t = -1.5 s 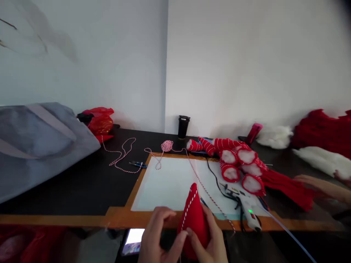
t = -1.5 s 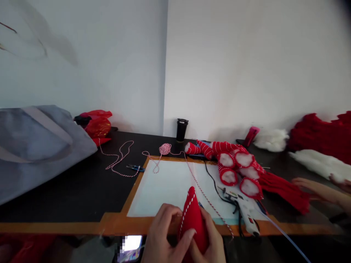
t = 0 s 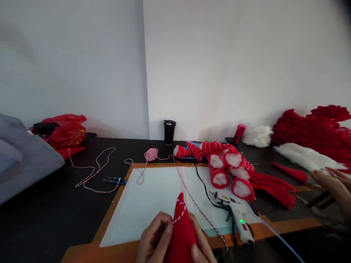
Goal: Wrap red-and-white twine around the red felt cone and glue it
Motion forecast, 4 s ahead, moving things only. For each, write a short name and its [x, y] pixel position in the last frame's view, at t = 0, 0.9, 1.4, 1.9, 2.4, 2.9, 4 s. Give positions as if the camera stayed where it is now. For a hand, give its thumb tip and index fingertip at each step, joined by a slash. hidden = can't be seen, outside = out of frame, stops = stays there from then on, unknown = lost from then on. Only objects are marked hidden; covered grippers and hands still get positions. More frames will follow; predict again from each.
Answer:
red felt cone: hidden [181, 235] [178, 229] [178, 232] [182, 235] stops
red-and-white twine: hidden [174, 221] [171, 221] [172, 224] [173, 226] [178, 228] [177, 232]

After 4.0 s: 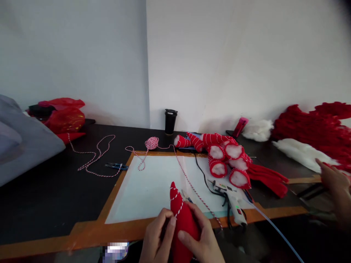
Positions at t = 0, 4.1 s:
red felt cone: [182, 221] [186, 212]
right hand: [184, 232]/[186, 204] [184, 224]/[189, 204]

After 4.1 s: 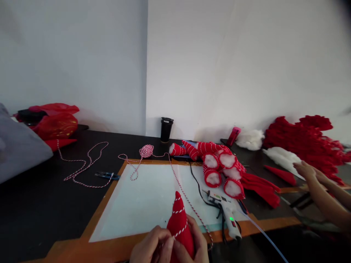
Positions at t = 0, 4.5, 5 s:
red felt cone: [180, 226] [188, 241] [186, 228]
right hand: [177, 240]/[183, 217] [202, 241]/[190, 221] [202, 216]/[196, 200]

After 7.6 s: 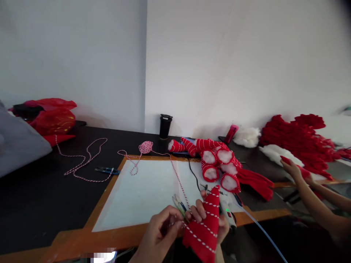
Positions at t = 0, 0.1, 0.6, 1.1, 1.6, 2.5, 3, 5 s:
red felt cone: [205, 225] [207, 226] [211, 223] [162, 196] [156, 204] stops
red-and-white twine: [185, 224] [187, 228] [198, 240] [162, 222] [164, 229] stops
white hot glue gun: [226, 207] [226, 207] [226, 207] [226, 207] [224, 202] [193, 200] [173, 199] hidden
left hand: [181, 219]/[180, 227] [183, 223]/[182, 231] [185, 252]/[194, 237] [152, 211]/[158, 198] [150, 224]/[159, 213] [149, 220]/[157, 211] [148, 220]/[157, 212] [149, 224]/[157, 221]
right hand: [217, 216]/[205, 196] [217, 214]/[205, 201] [208, 192]/[209, 184] [175, 186]/[167, 184] [224, 207]/[231, 208] unknown

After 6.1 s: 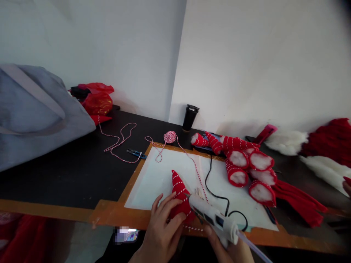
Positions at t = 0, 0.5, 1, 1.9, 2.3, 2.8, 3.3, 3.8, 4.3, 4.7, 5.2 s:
white hot glue gun: [214, 219] [207, 210] [205, 203] [200, 191] [194, 182] [194, 180] [233, 186] [245, 200] stops
small green thread snips: [198, 194] [198, 194] [198, 194] [198, 194] [198, 194] [198, 194] [198, 194] [202, 200] [204, 229] [196, 236] [191, 232]
left hand: [176, 218]/[186, 219] [177, 218]/[186, 216] [176, 216]/[185, 217] [176, 215]/[185, 217] [177, 215]/[186, 218] [176, 215]/[186, 218] [177, 215]/[186, 206] [176, 218]/[179, 208] [176, 230]/[186, 229] [176, 234]/[183, 238] [176, 232]/[179, 236]
right hand: [205, 226]/[207, 217] [201, 219]/[201, 214] unknown

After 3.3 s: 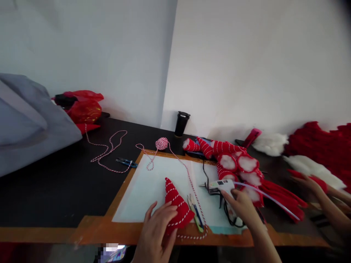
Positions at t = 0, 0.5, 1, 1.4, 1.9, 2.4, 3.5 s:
red-and-white twine: [190, 237] [190, 237] [180, 235] [180, 237] [177, 236] [177, 238] [194, 237]
white hot glue gun: [224, 190] [234, 203] [234, 203] [234, 203] [234, 203] [234, 203] [239, 203]
small green thread snips: [196, 213] [199, 208] [201, 237] [193, 245] [187, 242] [185, 244] [213, 211]
left hand: [169, 225]/[178, 214] [168, 228]/[170, 217] [168, 241]/[178, 239] [168, 245]/[175, 248] [169, 243]/[171, 247] [168, 244]/[173, 250] [172, 219]/[184, 216]
right hand: [223, 190]/[231, 200] [202, 220]/[194, 204] [201, 241]/[190, 248] [193, 241]/[181, 256] [187, 237]/[186, 258] [188, 238]/[183, 255] [236, 206]/[240, 209]

